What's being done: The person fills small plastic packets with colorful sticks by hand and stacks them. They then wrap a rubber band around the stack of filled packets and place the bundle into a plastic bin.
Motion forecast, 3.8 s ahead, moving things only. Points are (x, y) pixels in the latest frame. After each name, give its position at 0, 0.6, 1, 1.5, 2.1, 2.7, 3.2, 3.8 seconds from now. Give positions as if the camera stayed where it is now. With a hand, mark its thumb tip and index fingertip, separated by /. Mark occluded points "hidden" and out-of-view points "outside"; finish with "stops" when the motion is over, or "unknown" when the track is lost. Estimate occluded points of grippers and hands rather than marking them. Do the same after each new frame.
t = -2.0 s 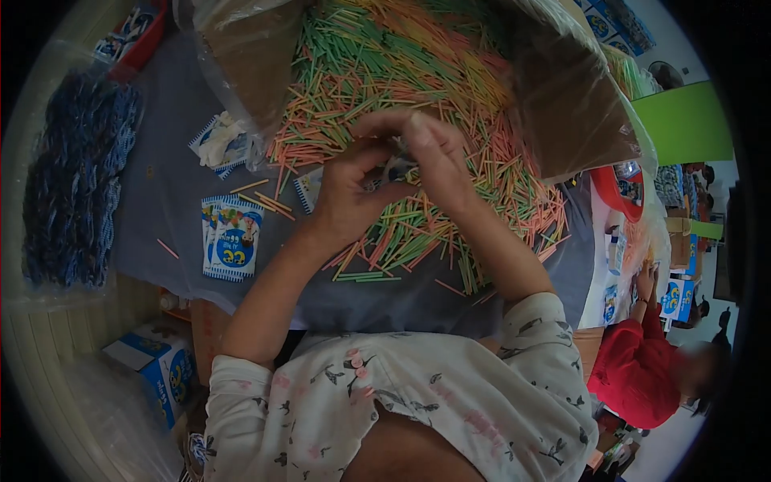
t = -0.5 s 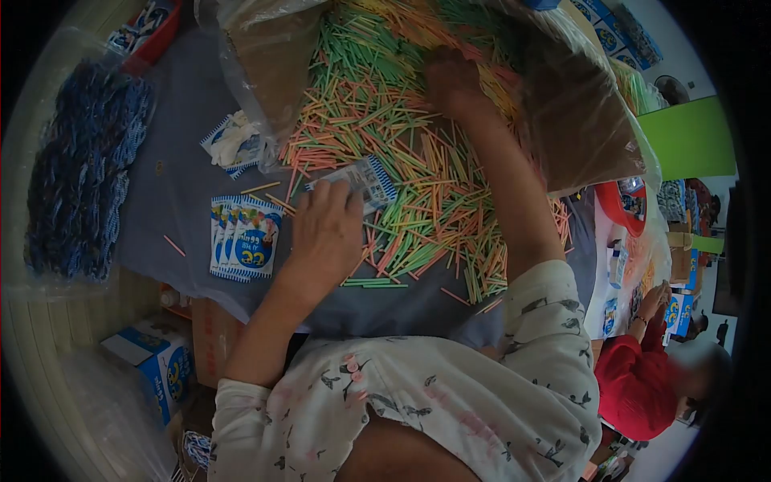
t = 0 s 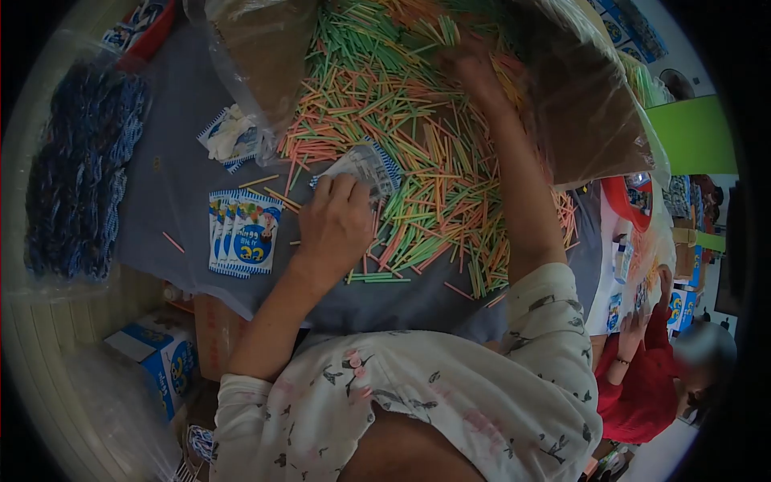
blue and white plastic packet: (361, 174) (373, 175) (368, 176) (355, 171) (365, 173) (382, 167) (411, 147) (414, 133)
bunch of colorful sticks: (443, 35) (514, 98) (484, 128) (415, 157) (423, 160) (456, 180) (452, 110) (443, 108)
left hand: (360, 205)/(361, 196) (372, 207)/(367, 201) (355, 194)/(353, 191) (354, 188)/(351, 171) (364, 186)/(362, 169) (388, 182)/(387, 169) (407, 162)/(404, 150) (421, 149)/(423, 134)
right hand: (442, 51)/(437, 35) (477, 87)/(473, 90) (485, 98)/(427, 113) (410, 134)/(351, 137) (404, 144)/(357, 144) (440, 167)/(391, 143) (449, 68)/(385, 115) (422, 102)/(394, 92)

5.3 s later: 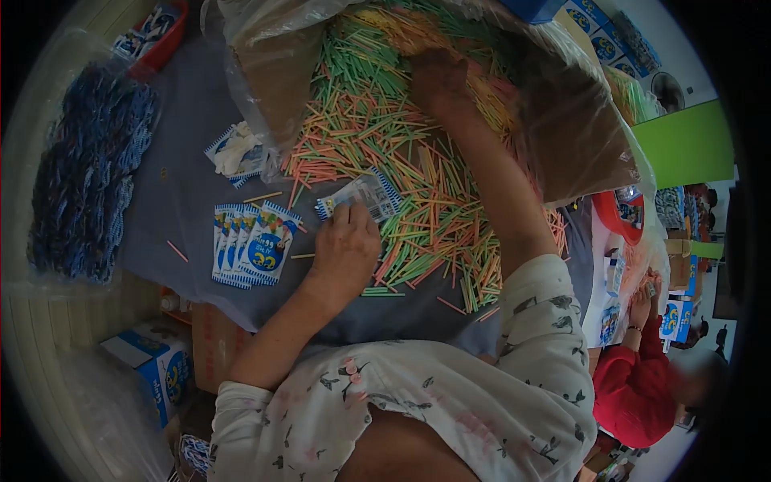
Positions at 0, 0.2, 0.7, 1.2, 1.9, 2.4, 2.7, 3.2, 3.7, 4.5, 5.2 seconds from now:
blue and white plastic packet: (360, 199) (365, 200) (364, 198) (368, 201) (380, 178) (341, 216) (275, 237) (296, 249) (257, 247) stops
blue and white plastic packet: hidden hidden hidden hidden hidden (370, 207) (370, 207) (370, 207) (370, 207) (365, 201) (376, 190)
bunch of colorful sticks: hidden hidden (442, 54) (496, 106) (434, 163) (342, 209) (326, 223) (298, 248) hidden hidden hidden
bunch of colorful sticks: hidden hidden hidden hidden hidden hidden hidden hidden hidden (418, 68) (452, 169)
left hand: (364, 235)/(362, 223) (362, 231)/(362, 223) (363, 226)/(362, 224) (356, 223)/(356, 217) (384, 194)/(383, 178) (329, 219)/(328, 203) (262, 240)/(261, 230) (287, 251)/(284, 236) (326, 228)/(329, 208) (358, 227)/(356, 222) (364, 208)/(360, 193)
right hand: (423, 77)/(423, 65) (427, 79)/(427, 63) (430, 66)/(429, 55) (460, 92)/(454, 89) (448, 128)/(383, 154) (408, 165)/(371, 141) (421, 87)/(417, 80) (308, 240)/(275, 196) (390, 83)/(398, 76) (406, 80)/(419, 69) (439, 143)/(375, 119)

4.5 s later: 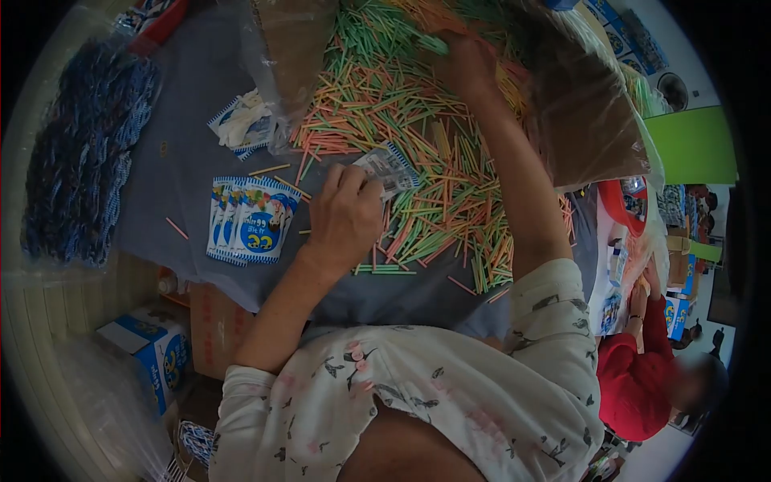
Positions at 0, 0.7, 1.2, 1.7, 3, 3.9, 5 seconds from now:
blue and white plastic packet: (384, 172) (398, 160) (406, 162) (363, 222) (279, 223) stops
blue and white plastic packet: hidden hidden hidden (366, 182) (376, 172) (377, 177) (402, 156)
bunch of colorful sticks: (434, 45) (480, 141) (439, 143) (359, 223) hidden hidden hidden
bunch of colorful sticks: hidden hidden hidden hidden (476, 58) (436, 103) (463, 128)
left hand: (371, 202)/(369, 196) (380, 181)/(377, 165) (398, 181)/(400, 163) (344, 233)/(346, 218) (377, 202)/(375, 199) (356, 194)/(358, 186) (393, 174)/(391, 163)
right hand: (422, 56)/(434, 47) (471, 113)/(400, 86) (422, 152)/(381, 100) (400, 154)/(379, 146) (442, 68)/(450, 58) (418, 97)/(412, 97) (454, 106)/(398, 116)

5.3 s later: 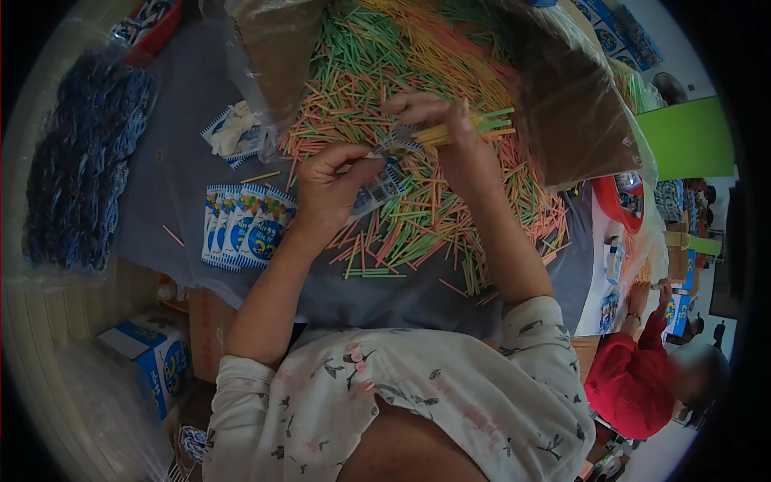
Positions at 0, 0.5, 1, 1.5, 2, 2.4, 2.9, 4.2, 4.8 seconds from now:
blue and white plastic packet: (388, 147) (394, 154) (409, 141) (402, 156) (277, 221) (268, 223) stops
blue and white plastic packet: (378, 190) (378, 190) (378, 190) (378, 190) (378, 190) (378, 190) (361, 182) (381, 167) (378, 197)
bunch of colorful sticks: (464, 129) (448, 129) (437, 125) (412, 154) hidden hidden hidden hidden hidden
bunch of colorful sticks: hidden hidden hidden hidden hidden hidden (474, 79) (445, 146) (391, 190)
left hand: (379, 168)/(376, 155) (382, 172)/(380, 163) (396, 157)/(396, 142) (400, 176)/(398, 150) (267, 235)/(265, 201) (342, 213)/(346, 182) (359, 214)/(358, 207) (376, 187)/(375, 175) (388, 202)/(392, 184)
right hand: (450, 106)/(394, 120) (400, 122)/(372, 129) (470, 86)/(410, 75) (426, 146)/(381, 114) (450, 110)/(448, 90) (446, 96)/(447, 81) (441, 87)/(443, 77) (408, 145)/(374, 144) (389, 198)/(355, 139)

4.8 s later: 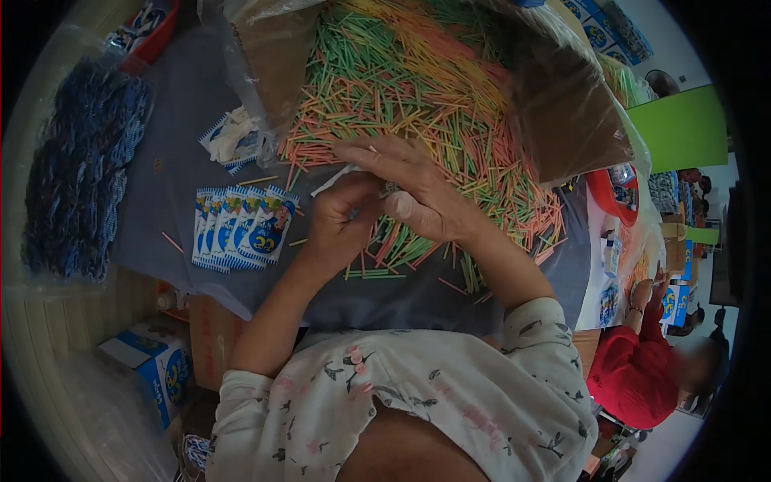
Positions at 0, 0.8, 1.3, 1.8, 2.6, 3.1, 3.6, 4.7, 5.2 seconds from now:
blue and white plastic packet: (377, 196) (380, 251) (375, 259) (378, 189) (357, 212) (345, 210) (290, 229) (246, 230) (246, 230)
blue and white plastic packet: hidden (344, 198) (344, 198) (344, 198) (344, 198) (344, 198) (344, 198) (366, 177) (371, 183)
bunch of colorful sticks: (389, 190) (380, 238) (374, 253) (379, 191) hidden hidden hidden hidden hidden
yellow stick: hidden hidden hidden (475, 130) (389, 207) hidden hidden hidden hidden
left hand: (386, 203)/(389, 184) (358, 255)/(364, 235) (359, 266)/(360, 246) (363, 214)/(362, 192) (348, 228)/(349, 210) (347, 233)/(343, 210) (283, 246)/(285, 218) (361, 217)/(362, 203) (355, 201)/(353, 197)
right hand: (388, 197)/(352, 141) (453, 138)/(440, 107) (453, 147)/(447, 128) (461, 139)/(461, 134) (381, 211)/(372, 207) (363, 205)/(352, 183) (405, 214)/(394, 193) (429, 74)/(434, 62) (436, 61)/(437, 52)

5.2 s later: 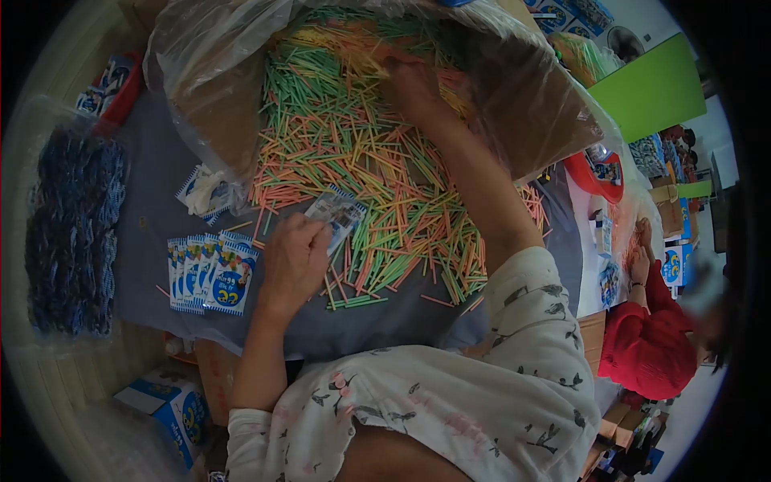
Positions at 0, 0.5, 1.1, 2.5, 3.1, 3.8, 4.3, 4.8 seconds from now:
blue and white plastic packet: (334, 218) (331, 218) (325, 219) (342, 221) (233, 274) stops
bunch of colorful sticks: (378, 70) (401, 136) (431, 115) hidden hidden hidden hidden hidden
bunch of colorful sticks: hidden hidden hidden hidden hidden (389, 64) (418, 103) (387, 166)
left hand: (324, 236)/(322, 232) (319, 243)/(321, 235) (306, 243)/(305, 236) (343, 248)/(338, 235) (320, 245)/(319, 225) (321, 232)/(318, 231) (327, 242)/(325, 237) (314, 253)/(312, 247)
right hand: (385, 79)/(386, 70) (369, 136)/(376, 138) (395, 111)/(384, 140) (334, 219)/(293, 198) (400, 68)/(401, 61) (390, 74)/(392, 61) (388, 104)/(387, 109) (359, 162)/(360, 157)

